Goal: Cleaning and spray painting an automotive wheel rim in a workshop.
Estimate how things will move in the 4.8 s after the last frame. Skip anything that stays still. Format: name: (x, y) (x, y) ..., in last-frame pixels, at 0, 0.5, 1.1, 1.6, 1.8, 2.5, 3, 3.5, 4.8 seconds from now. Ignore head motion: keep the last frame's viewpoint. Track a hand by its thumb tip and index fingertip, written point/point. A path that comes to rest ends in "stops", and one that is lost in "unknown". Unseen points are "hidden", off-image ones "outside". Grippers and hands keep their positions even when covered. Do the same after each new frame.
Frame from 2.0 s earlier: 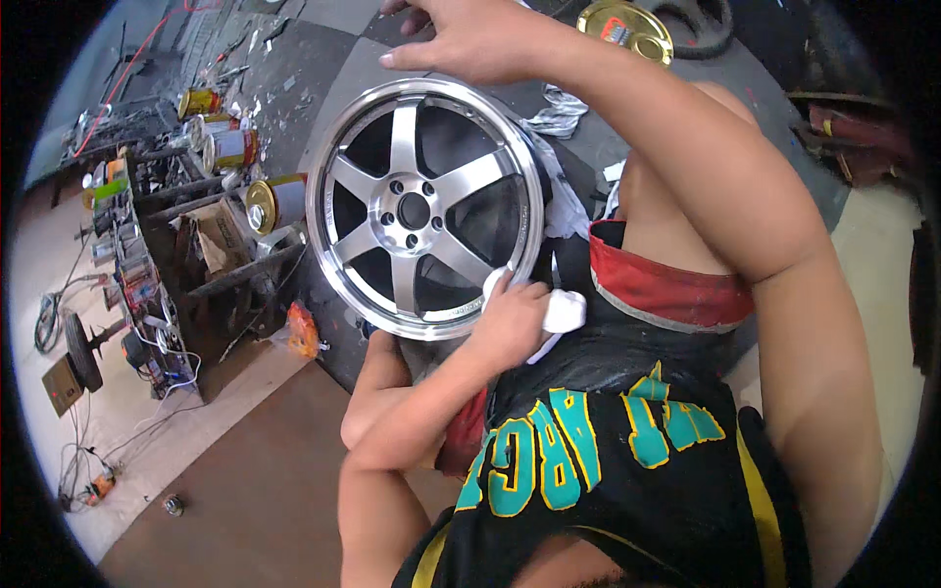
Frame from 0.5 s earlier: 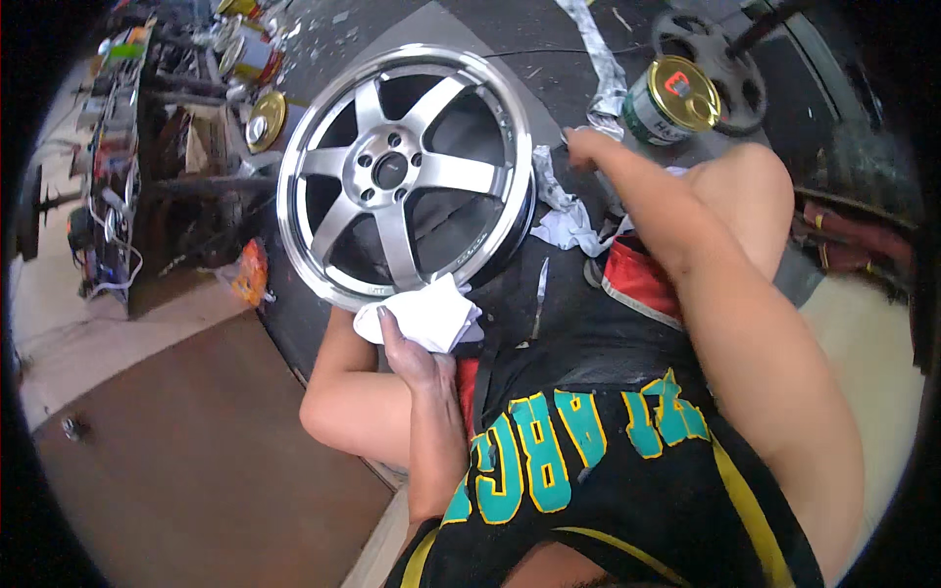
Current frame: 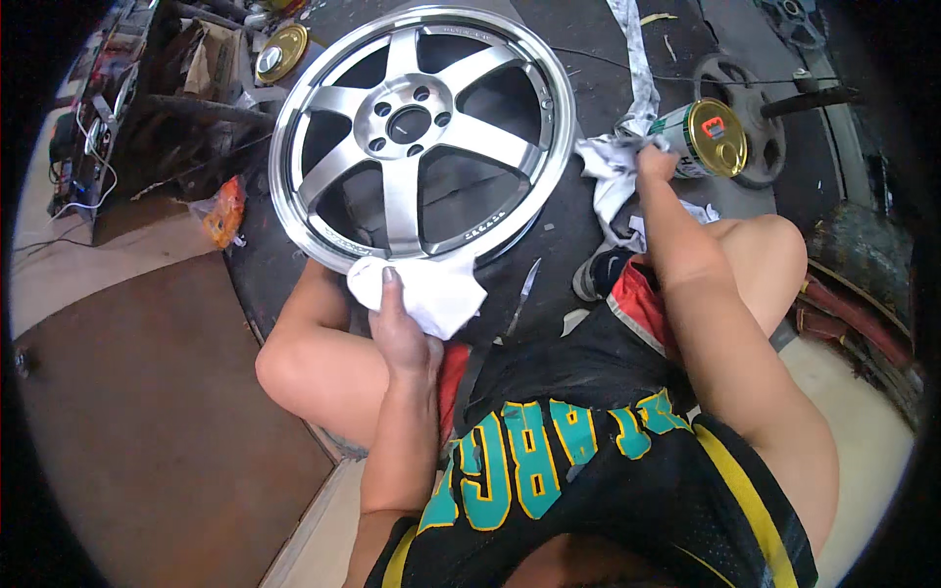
white wiping cloth: (426, 293) (528, 281) (606, 178) (486, 285) (617, 194) (481, 155) (517, 230) (508, 190) (406, 200)
left hand: (389, 271)/(399, 257) (517, 244)/(535, 243) (391, 126)/(369, 102) (335, 128)/(320, 95) (325, 138)/(311, 110) (272, 123)/(261, 99) (305, 121)/(286, 102) (290, 115)/(277, 97) (242, 119)/(232, 107)
right hand: (638, 150)/(663, 154) outside (601, 173)/(591, 149) (492, 291)/(495, 272) (616, 195)/(598, 173) (502, 166)/(486, 151) (562, 235)/(535, 236) (526, 210)/(508, 195) (412, 244)/(390, 233)

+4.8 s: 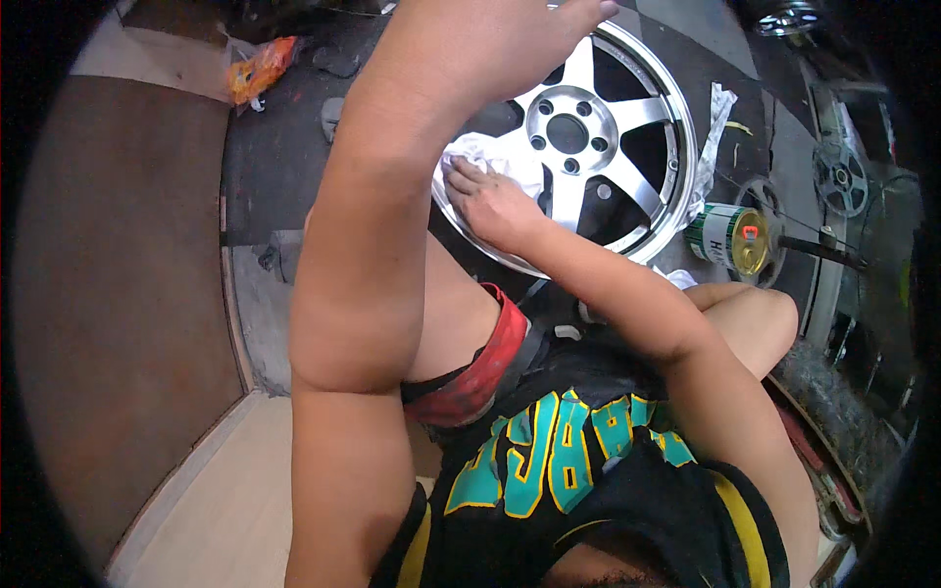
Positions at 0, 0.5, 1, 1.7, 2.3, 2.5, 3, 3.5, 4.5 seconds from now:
white wiping cloth: (493, 159) (525, 100) (519, 88) (570, 78) (627, 122) (640, 126) (644, 185) (579, 165) (607, 126)
left hand: (620, 10)/outside outside outside outside (610, 11)/outside (622, 21)/outside (618, 24)/outside (639, 35)/(598, 6) (620, 20)/outside
right hand: (474, 201)/(455, 178) (544, 122)/(528, 87) (521, 113)/(503, 91) (575, 85)/(572, 76) (628, 132)/(628, 122) (645, 138)/(644, 126) (637, 215)/(636, 198) (588, 198)/(583, 178) (607, 143)/(604, 139)

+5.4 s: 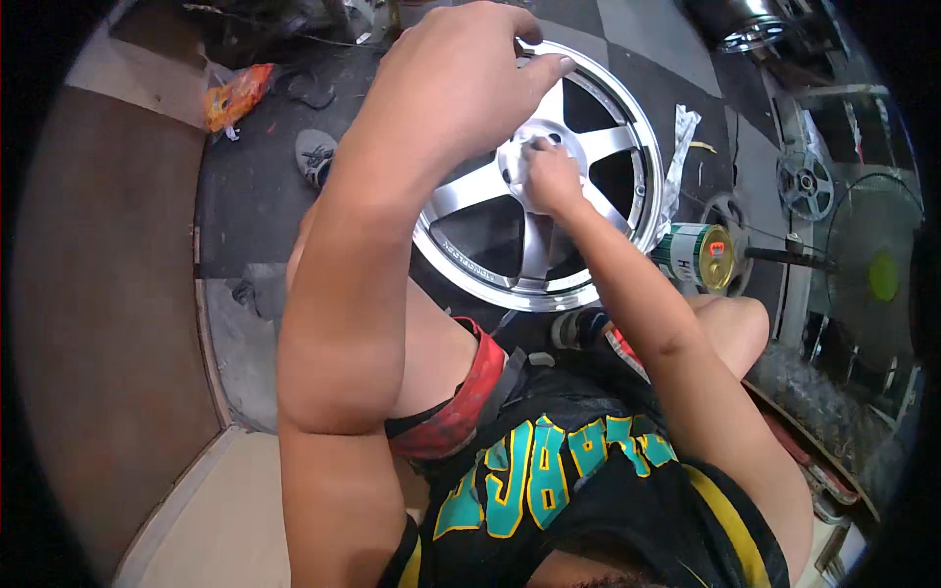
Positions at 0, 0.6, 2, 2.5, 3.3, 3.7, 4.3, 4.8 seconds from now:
white wiping cloth: (526, 165) (523, 165) (529, 157) (586, 160) (571, 186) (570, 202) (573, 211) (575, 213)
left hand: (573, 57)/(533, 32) (585, 66)/(543, 44) (582, 89)/(547, 55) (603, 77)/(565, 55) (590, 57)/(559, 46) (596, 80)/(568, 49) (601, 89)/(572, 60) (598, 97)/(567, 71)
right hand: (533, 171)/(531, 157) (526, 170)/(524, 161) (544, 139)/(554, 124) (579, 189)/(570, 171) (568, 201)/(577, 191) (587, 174)/(598, 164) (583, 139)/(592, 141) (581, 134)/(588, 138)

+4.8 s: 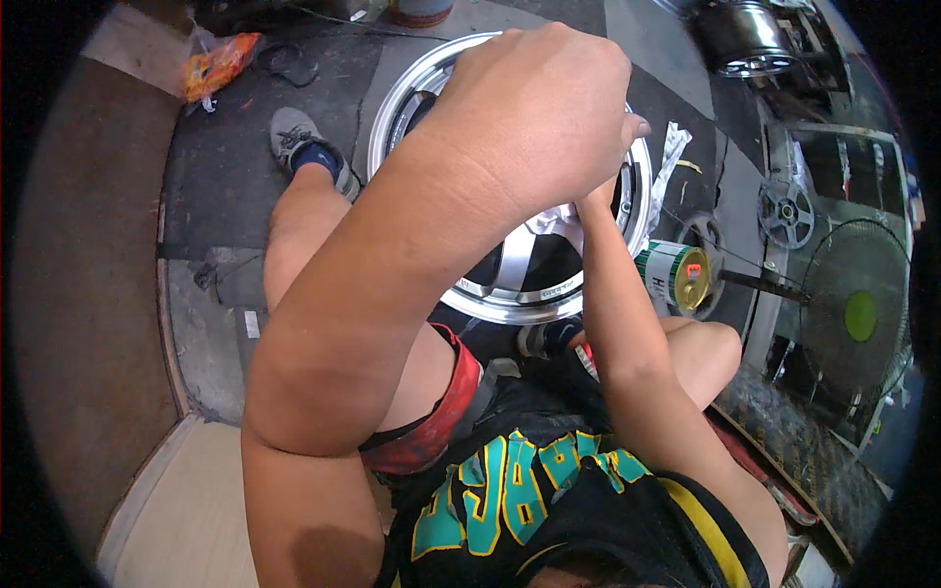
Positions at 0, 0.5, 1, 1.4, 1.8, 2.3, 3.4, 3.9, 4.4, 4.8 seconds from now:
white wiping cloth: (556, 222) (557, 223) (559, 223) (560, 223) (559, 221) (548, 209) (530, 207) (601, 276) (566, 296) (484, 306)
left hand: (617, 121)/(586, 86) (611, 123)/(584, 89) (610, 126)/(585, 91) (611, 125)/(583, 92) (616, 126)/(591, 91) (619, 116)/(591, 87) (629, 124)/(604, 88) (643, 136)/(604, 105) (639, 168)/(611, 125) (657, 166)/(627, 125)
right hand: (573, 143)/(579, 148) (574, 144)/(581, 149) (574, 149)/(580, 154) (575, 148)/(580, 153) (573, 149)/(580, 153) (551, 204)/(557, 187) (551, 238)/(537, 209) (607, 308)/(604, 300) (587, 320)/(576, 314) (491, 333)/(489, 321)

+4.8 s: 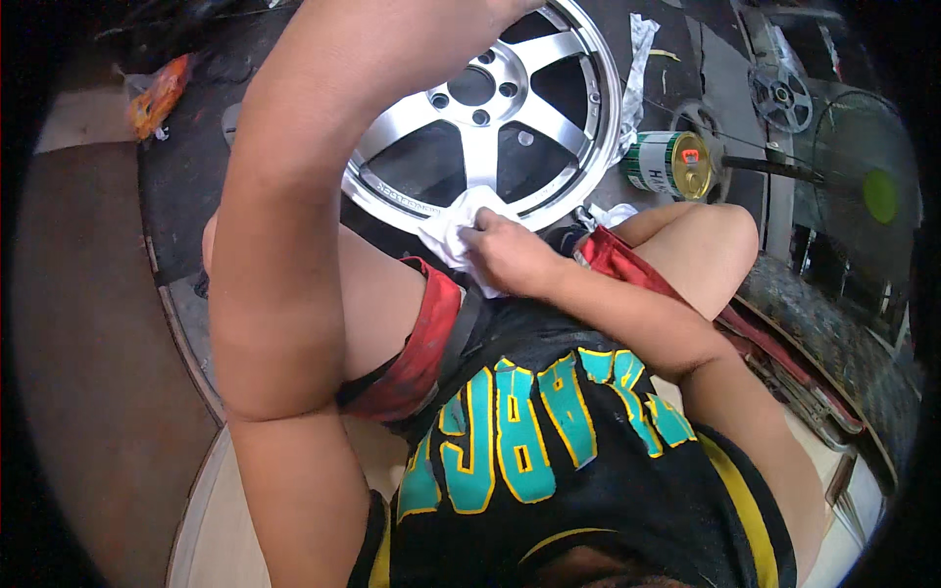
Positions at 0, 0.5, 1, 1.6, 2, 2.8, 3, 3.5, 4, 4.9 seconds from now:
white wiping cloth: (465, 231) (611, 84) outside (505, 96) (312, 95) (292, 127) (300, 83) outside outside (302, 150)
left hand: (548, 2)/outside outside outside (464, 52)/(441, 55) (333, 104)/(325, 88) (297, 123)/(266, 126) (302, 80)/(275, 80) outside (529, 5)/outside (304, 127)/(280, 141)
right hand: (478, 257)/(474, 245) (624, 91)/(626, 91) (341, 50)/(343, 40) (530, 100)/(512, 78) (720, 169)/(726, 116) (699, 214)/(689, 177) (694, 208)/(685, 173) (692, 176)/(681, 142) (706, 77)/(696, 52) (591, 118)/(575, 138)

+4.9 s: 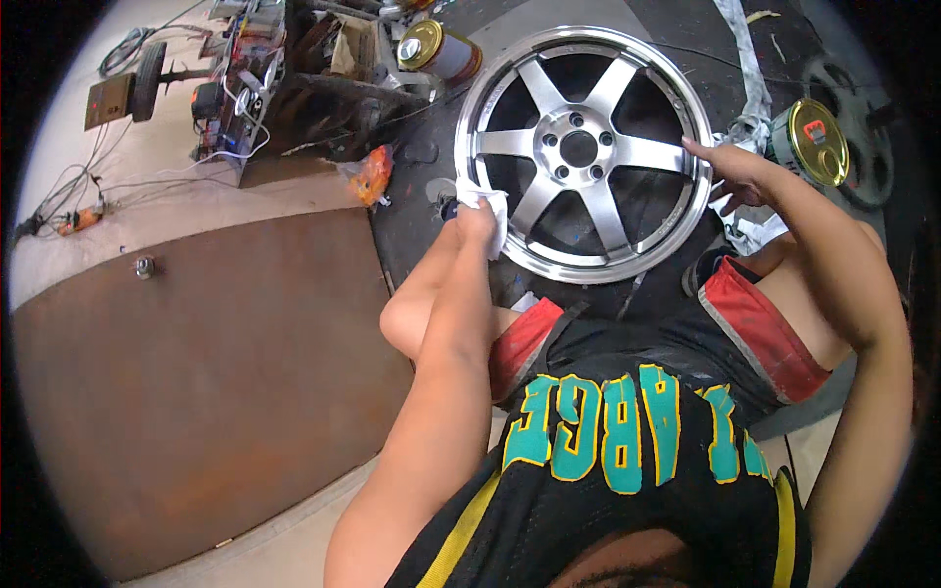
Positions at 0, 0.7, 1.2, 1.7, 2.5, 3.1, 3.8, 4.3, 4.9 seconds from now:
white wiping cloth: (487, 215) (494, 227) (478, 102) (698, 106) (472, 136) (541, 273) (466, 154) (581, 40) (580, 43)
left hand: (482, 199)/(469, 210) (489, 212)/(475, 216) (485, 107)/(467, 99) (693, 119)/(705, 101) (478, 138)/(462, 146) (530, 243)/(533, 250) (470, 152)/(452, 148) (577, 48)/(574, 32) (581, 45)/(569, 26)
right hand: (682, 135)/(699, 156) (743, 4)/(713, 16) (807, 143)/(779, 205) outside (713, 87)/(744, 94) (680, 29)/(674, 45) (787, 37)/(783, 23) (781, 21)/(781, 11) outside

